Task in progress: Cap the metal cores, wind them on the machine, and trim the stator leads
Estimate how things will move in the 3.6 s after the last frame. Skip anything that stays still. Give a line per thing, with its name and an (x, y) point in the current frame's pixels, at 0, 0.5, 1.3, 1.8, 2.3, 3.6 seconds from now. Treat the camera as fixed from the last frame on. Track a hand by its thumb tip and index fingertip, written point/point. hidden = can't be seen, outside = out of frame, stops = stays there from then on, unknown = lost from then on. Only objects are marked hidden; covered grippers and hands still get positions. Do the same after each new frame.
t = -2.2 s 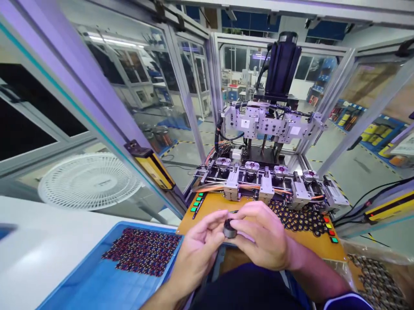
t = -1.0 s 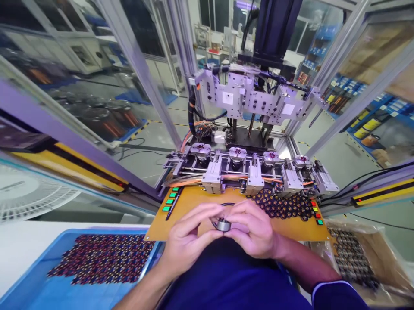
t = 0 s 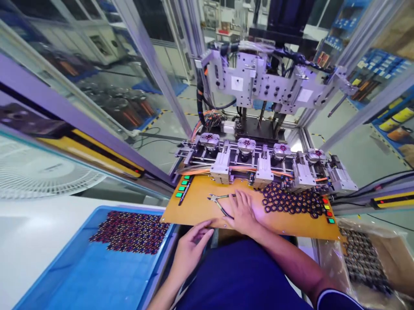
black-handled cutting pliers: (220, 201) (194, 215) (226, 143) (212, 123) hidden (260, 132)
left hand: (214, 230)/(212, 223) (195, 222)/(209, 207) (210, 205)/(209, 196) (209, 204)/(208, 197) (208, 200)/(208, 196) (211, 204)/(210, 199)
right hand: (223, 218)/(228, 196) (211, 223)/(207, 214) (224, 149)/(221, 152) (202, 127)/(206, 132) unknown

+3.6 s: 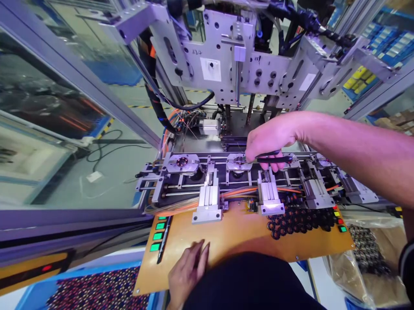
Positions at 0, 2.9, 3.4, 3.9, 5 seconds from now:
black-handled cutting pliers: (265, 158) (371, 154) (369, 154) (293, 258) (245, 233)
right hand: (246, 165)/(256, 171) (350, 165)/(362, 163) (350, 166)/(359, 163) (335, 294)/(301, 263) (260, 198)/(256, 189)

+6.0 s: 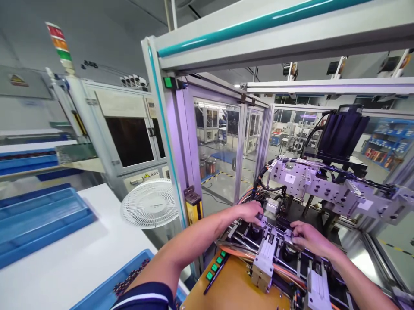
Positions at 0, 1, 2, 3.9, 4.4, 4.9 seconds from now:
black-capped metal core: hidden hidden hidden outside outside (275, 249)
copper-wound stator: (260, 216) hidden outside stops
copper-wound stator: (291, 233) outside stops
copper-wound stator: (345, 267) (345, 267) (345, 267) hidden hidden outside
left hand: (265, 220)/(267, 213) (278, 306)/(283, 298) (355, 280)/(346, 271) outside unknown
right hand: (295, 240)/(295, 243) outside/(374, 304) outside outside outside (276, 252)/(273, 253)

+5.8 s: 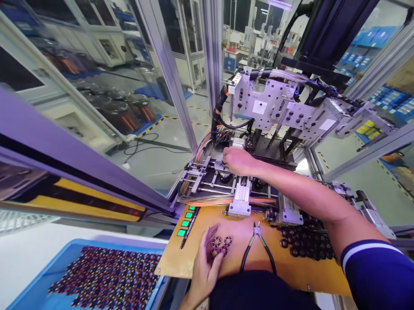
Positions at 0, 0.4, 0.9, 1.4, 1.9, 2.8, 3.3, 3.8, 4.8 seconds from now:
black-capped metal core: hidden hidden hidden (307, 262) (290, 246) (280, 179) (267, 170) (267, 169) (269, 174)
left hand: (218, 250)/(208, 228) (221, 250)/(209, 228) (215, 249)/(206, 228) (236, 179)/(233, 167) (249, 254)/(251, 231) (218, 249)/(208, 228) (218, 246)/(207, 226) (219, 244)/(208, 227) (270, 195)/(271, 179)
right hand: (229, 163)/(227, 165) (229, 163)/(226, 166) (248, 173)/(231, 167) (313, 272)/(304, 260) (291, 250)/(283, 246) (279, 188)/(274, 191) (269, 173)/(266, 176) (270, 173)/(267, 177) (330, 227)/(329, 210)

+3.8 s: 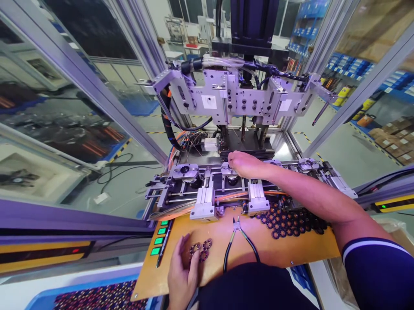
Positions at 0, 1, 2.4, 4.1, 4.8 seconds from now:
black-capped metal core: hidden hidden (250, 277) (282, 167) hidden
left hand: (196, 251)/(184, 237) (232, 190)/(231, 173) (246, 276)/(253, 260) unknown
right hand: (235, 166)/(234, 171) (279, 208)/(265, 193) (254, 280)/(249, 281) (321, 224)/(316, 210) (307, 258)/(297, 246)

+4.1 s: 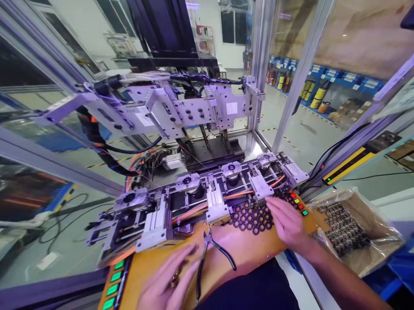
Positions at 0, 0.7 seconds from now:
right hand: (276, 211)/(264, 200) (275, 247)/(265, 238)

